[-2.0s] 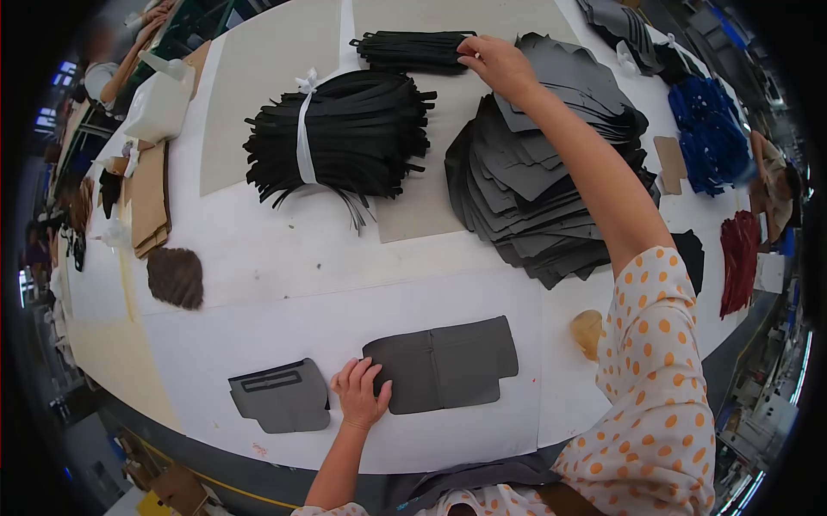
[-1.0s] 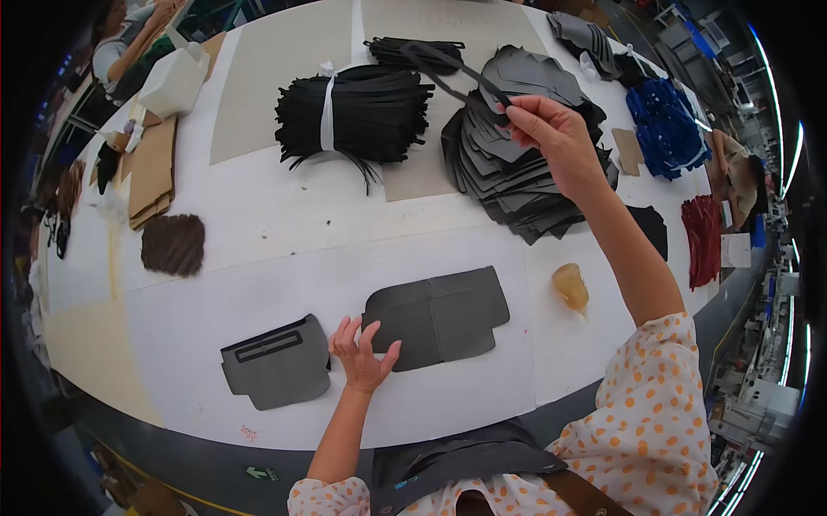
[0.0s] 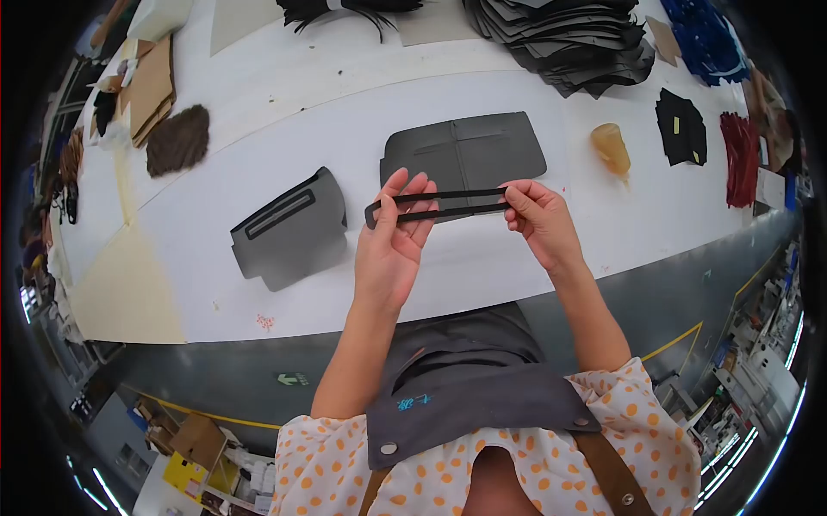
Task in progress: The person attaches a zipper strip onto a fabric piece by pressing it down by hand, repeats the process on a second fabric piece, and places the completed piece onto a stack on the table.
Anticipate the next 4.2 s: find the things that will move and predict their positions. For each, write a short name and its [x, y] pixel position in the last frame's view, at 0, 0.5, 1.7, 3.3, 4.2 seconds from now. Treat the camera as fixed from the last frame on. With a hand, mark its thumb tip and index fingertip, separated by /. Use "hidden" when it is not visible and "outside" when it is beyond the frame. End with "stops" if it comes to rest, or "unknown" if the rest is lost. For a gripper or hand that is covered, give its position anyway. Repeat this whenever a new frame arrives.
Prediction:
black slotted zipper strip: [446, 204] [462, 152] [457, 147] stops
left hand: [383, 196]/[403, 174] [413, 159]/[411, 162] [406, 156]/[403, 162] [409, 148]/[404, 155] [410, 147]/[404, 154]
right hand: [510, 189]/[501, 188] [514, 136]/[511, 143] [512, 133]/[513, 139] unknown

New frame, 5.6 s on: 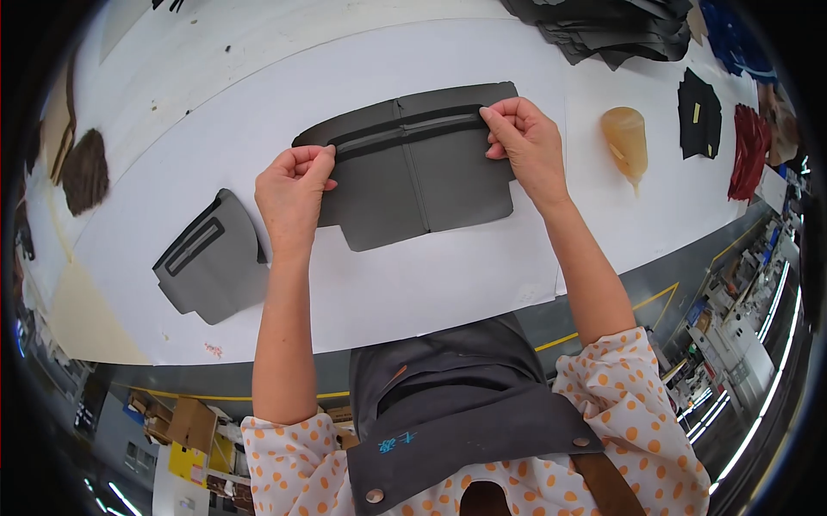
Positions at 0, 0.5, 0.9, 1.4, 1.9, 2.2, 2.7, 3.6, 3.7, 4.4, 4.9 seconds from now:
left hand: [329, 148]/[326, 156] [330, 147]/[325, 156] [330, 146]/[325, 155] [330, 147]/[325, 155] [327, 151]/[326, 159] [328, 152]/[326, 160] [330, 148]/[321, 157] [330, 146]/[322, 154] [329, 147]/[322, 152] [404, 188]/[386, 150] [407, 191]/[385, 151]
right hand: [485, 110]/[487, 121] [484, 110]/[486, 119] [483, 111]/[487, 120] [483, 110]/[485, 118] [483, 110]/[485, 117] [482, 110]/[485, 117] [483, 111]/[486, 121] [482, 110]/[496, 117] [481, 109]/[497, 115] [392, 118]/[396, 110] [393, 116]/[401, 113]

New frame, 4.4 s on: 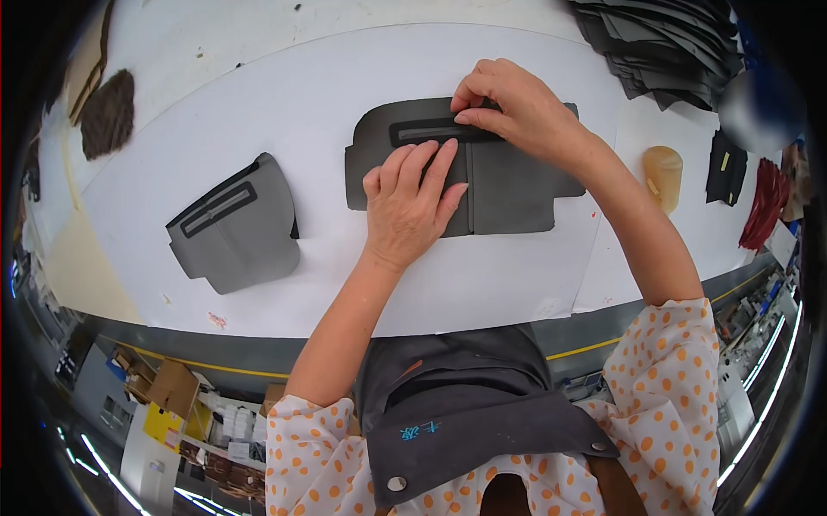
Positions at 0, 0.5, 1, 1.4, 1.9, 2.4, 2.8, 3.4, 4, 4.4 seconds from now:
left hand: [459, 187]/[451, 145] [461, 190]/[450, 146] [463, 191]/[449, 146] [471, 196]/[459, 148] [478, 196]/[466, 146] [490, 188]/[487, 141] [494, 190]/[492, 144] [492, 185]/[486, 139] [487, 186]/[483, 143] [485, 184]/[482, 142]
right hand: [465, 115]/[469, 108] [466, 113]/[474, 112] [467, 113]/[474, 109] [465, 112]/[473, 109] [503, 75]/[510, 71] [551, 155]/[549, 138] [528, 166]/[530, 142] [530, 152]/[528, 138] [530, 166]/[524, 144] [531, 165]/[526, 144]

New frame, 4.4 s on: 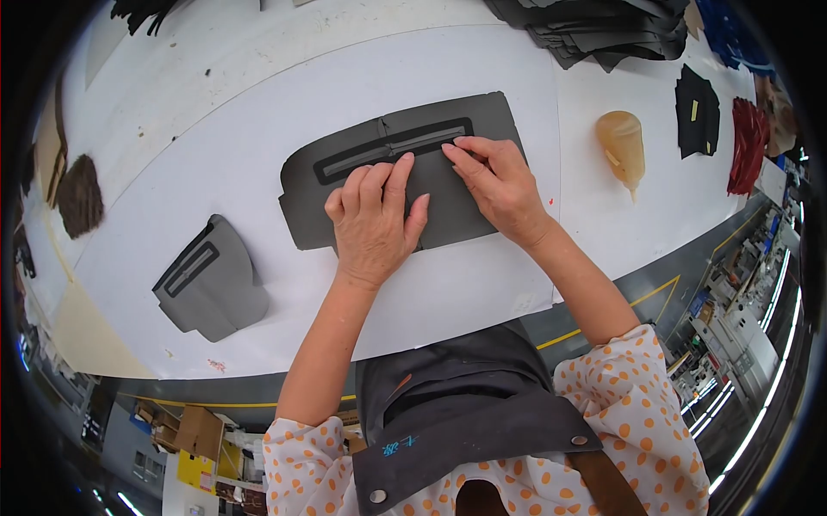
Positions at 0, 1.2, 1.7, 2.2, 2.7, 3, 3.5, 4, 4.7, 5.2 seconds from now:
black slotted zipper strip: [389, 147] [378, 155] [371, 161] [387, 161] [384, 192] [392, 185] [386, 177] [383, 176] [393, 172] hidden
grey fabric panel with centre seam: [401, 178] [377, 203] [373, 209] [398, 210] [400, 243] [403, 229] [399, 222] [396, 217] [408, 226] hidden
left hand: [421, 198]/[406, 159] [376, 223]/[353, 184] [376, 220]/[344, 181] [372, 221]/[345, 180] [373, 221]/[351, 180] [374, 191]/[373, 156] [371, 188]/[373, 151] [369, 205]/[325, 156] [322, 216]/[282, 205] unknown
right hand: [465, 168]/[451, 149] [466, 165]/[447, 149] [465, 165]/[446, 150] [466, 166]/[452, 151] [467, 171]/[456, 148] [429, 163]/[421, 137] [418, 166]/[413, 131] [421, 183]/[432, 108] [484, 161]/[508, 142] unknown

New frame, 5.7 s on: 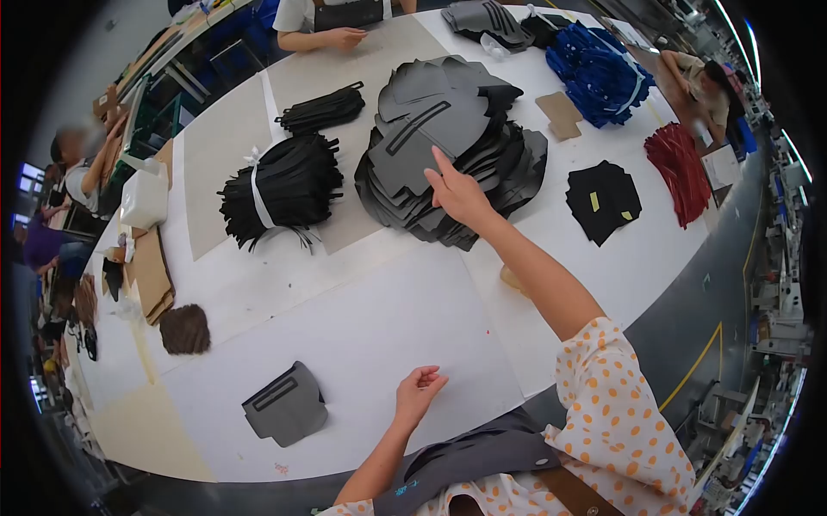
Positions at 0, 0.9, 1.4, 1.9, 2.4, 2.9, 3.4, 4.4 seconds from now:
left hand: [444, 377]/[435, 368] [416, 385]/[406, 378] [431, 435]/[424, 423] [378, 466]/[375, 458] [371, 475]/[366, 474] [372, 415]/[361, 406] [368, 357]/[354, 348] [376, 356]/[352, 344]
right hand: [430, 177]/[436, 150] [381, 339]/[375, 318] [334, 273]/[348, 218] [380, 464]/[380, 455] [371, 469]/[370, 459] [376, 289]/[367, 276] [480, 88]/[462, 88] [473, 88]/[447, 87]

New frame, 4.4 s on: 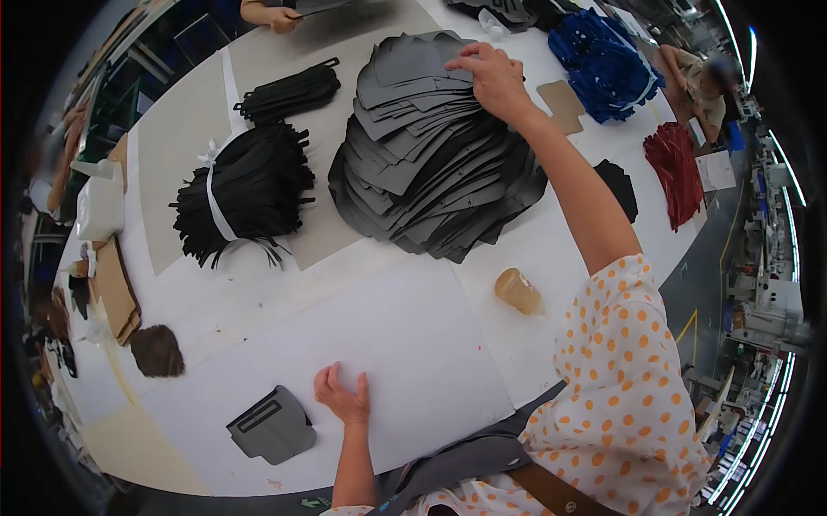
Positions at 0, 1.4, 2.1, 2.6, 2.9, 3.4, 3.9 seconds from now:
left hand: [361, 375]/[335, 365] [353, 508]/[353, 508] [367, 505]/[368, 503] [365, 500]/[365, 493] outside outside [355, 485]/[352, 477]
right hand: [479, 76]/[447, 72] [367, 510]/[360, 503] [374, 503]/[368, 496] [385, 493]/[379, 486] [377, 505]/[371, 500] [364, 510]/[359, 503] [369, 504]/[362, 497]

